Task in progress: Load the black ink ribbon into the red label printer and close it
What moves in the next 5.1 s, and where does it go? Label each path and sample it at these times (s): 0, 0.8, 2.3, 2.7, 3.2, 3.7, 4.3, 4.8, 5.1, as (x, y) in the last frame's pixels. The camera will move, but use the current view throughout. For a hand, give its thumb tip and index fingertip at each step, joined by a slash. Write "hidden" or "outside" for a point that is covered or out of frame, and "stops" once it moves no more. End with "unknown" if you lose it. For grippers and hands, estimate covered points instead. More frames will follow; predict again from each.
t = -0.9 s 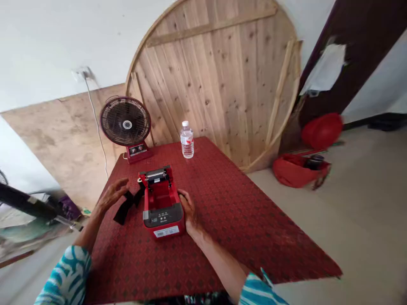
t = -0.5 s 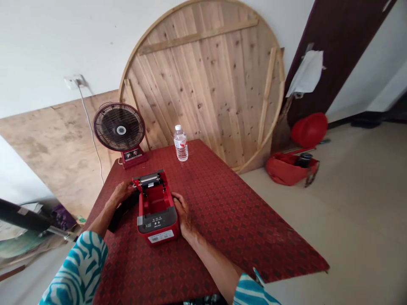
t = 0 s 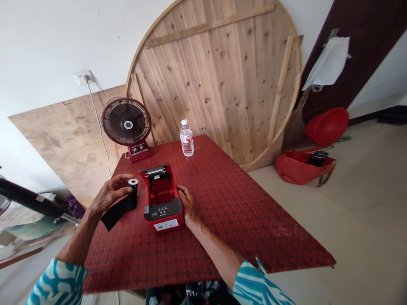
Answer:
black ink ribbon roll: (132, 189) (161, 197) hidden hidden hidden hidden hidden (160, 198) (160, 198)
left hand: (133, 189)/(134, 179) (165, 196)/(169, 195) (160, 223)/(166, 220) (142, 201)/(143, 196) (149, 199)/(147, 192) (147, 207)/(148, 197) (147, 206)/(145, 192) stops
right hand: (179, 191)/(175, 187) (179, 191)/(174, 187) (173, 176)/(172, 180) (173, 188)/(173, 180) (174, 189)/(173, 180) (178, 191)/(176, 187) stops

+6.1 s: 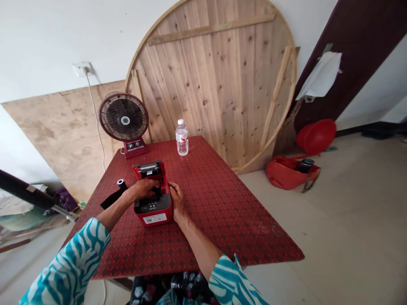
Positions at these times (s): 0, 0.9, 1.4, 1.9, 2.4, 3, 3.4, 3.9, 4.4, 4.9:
black ink ribbon roll: (153, 191) (153, 191) (125, 171) (133, 179) stops
black ink ribbon roll: (121, 186) (121, 186) (121, 186) (121, 186) (120, 188) (147, 188) (152, 193) stops
left hand: (153, 195)/(160, 190) (156, 195)/(160, 193) (126, 172)/(126, 166) (135, 180)/(137, 175) (124, 189)/(125, 184) (146, 192)/(150, 184) (153, 194)/(158, 193) (151, 207)/(154, 199) (152, 210)/(155, 210) (148, 214)/(154, 211)
right hand: (170, 186)/(167, 183) (170, 187)/(167, 184) (170, 188)/(168, 184) (170, 188)/(168, 185) (170, 188)/(168, 185) (170, 188)/(168, 185) (170, 187)/(167, 184) (170, 188)/(167, 185) (170, 188)/(168, 185) (165, 166)/(164, 164)

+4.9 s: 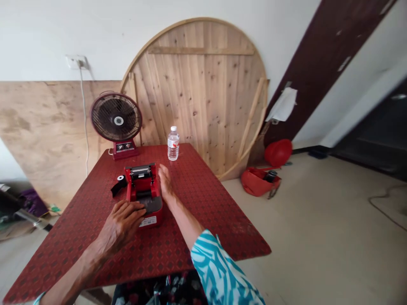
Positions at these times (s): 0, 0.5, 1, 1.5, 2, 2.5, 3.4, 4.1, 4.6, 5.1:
black ink ribbon roll: (144, 195) (144, 195) (144, 195) (144, 195) (144, 195) (144, 195) (146, 195) (102, 182) (100, 203) (102, 198)
left hand: (142, 216)/(148, 213) (142, 216)/(148, 213) (140, 221)/(143, 202) (125, 204)/(123, 197) (132, 207)/(134, 194) (132, 208)/(134, 194) (147, 199)/(153, 200) (107, 185)/(111, 174) (107, 197)/(110, 191) (122, 187)/(128, 183)
right hand: (159, 169)/(157, 167) (157, 180)/(157, 168) (160, 192)/(161, 178) (161, 190)/(162, 180) (163, 193)/(161, 190) stops

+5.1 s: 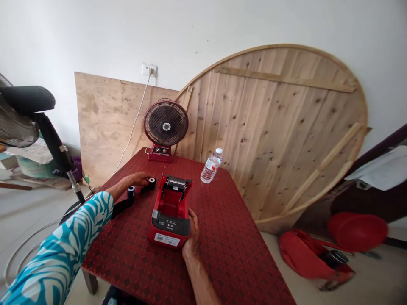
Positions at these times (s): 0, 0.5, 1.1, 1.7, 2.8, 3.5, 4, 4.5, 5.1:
black ink ribbon roll: (151, 184) (148, 182) (176, 201) (170, 204) (176, 211) (170, 204) (171, 209) stops
left hand: (149, 186)/(154, 184) (148, 184)/(154, 180) (174, 207)/(181, 200) (169, 196)/(178, 196) (174, 210)/(182, 204) (168, 207)/(173, 205) (168, 215)/(172, 211) (172, 210)/(171, 214) (171, 216)/(174, 218)

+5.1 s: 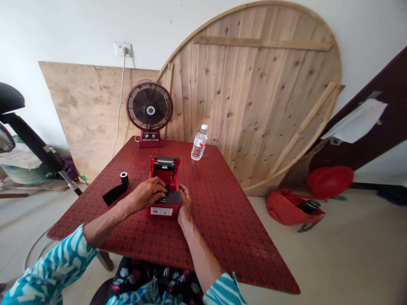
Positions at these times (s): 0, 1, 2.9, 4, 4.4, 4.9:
black ink ribbon roll: (165, 187) (165, 187) (165, 187) (165, 183) (143, 160) (143, 171)
left hand: (164, 193)/(167, 194) (162, 213)/(171, 206) (148, 191)/(149, 181) (163, 188)/(171, 185) (144, 164)/(144, 157) (143, 170)/(141, 163)
right hand: (179, 190)/(178, 185) (186, 164)/(180, 166) unknown

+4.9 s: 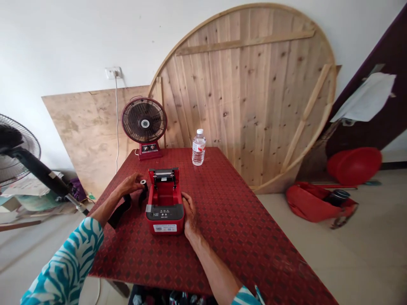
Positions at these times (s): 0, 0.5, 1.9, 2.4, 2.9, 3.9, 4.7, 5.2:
black ink ribbon roll: (127, 201) (126, 198) (165, 199) (165, 199) (165, 199) hidden hidden hidden
left hand: (143, 186)/(141, 178) (127, 200)/(127, 193) (163, 209)/(167, 203) (163, 217)/(167, 216) (162, 223)/(168, 219) (137, 195)/(143, 191) (149, 205)/(149, 195) (151, 208)/(153, 194)
right hand: (183, 198)/(180, 193) (183, 198)/(180, 193) (183, 198)/(179, 193) (183, 198)/(179, 193) (181, 174)/(176, 179) (181, 191)/(181, 185) (183, 196)/(180, 192) (184, 196)/(181, 193)

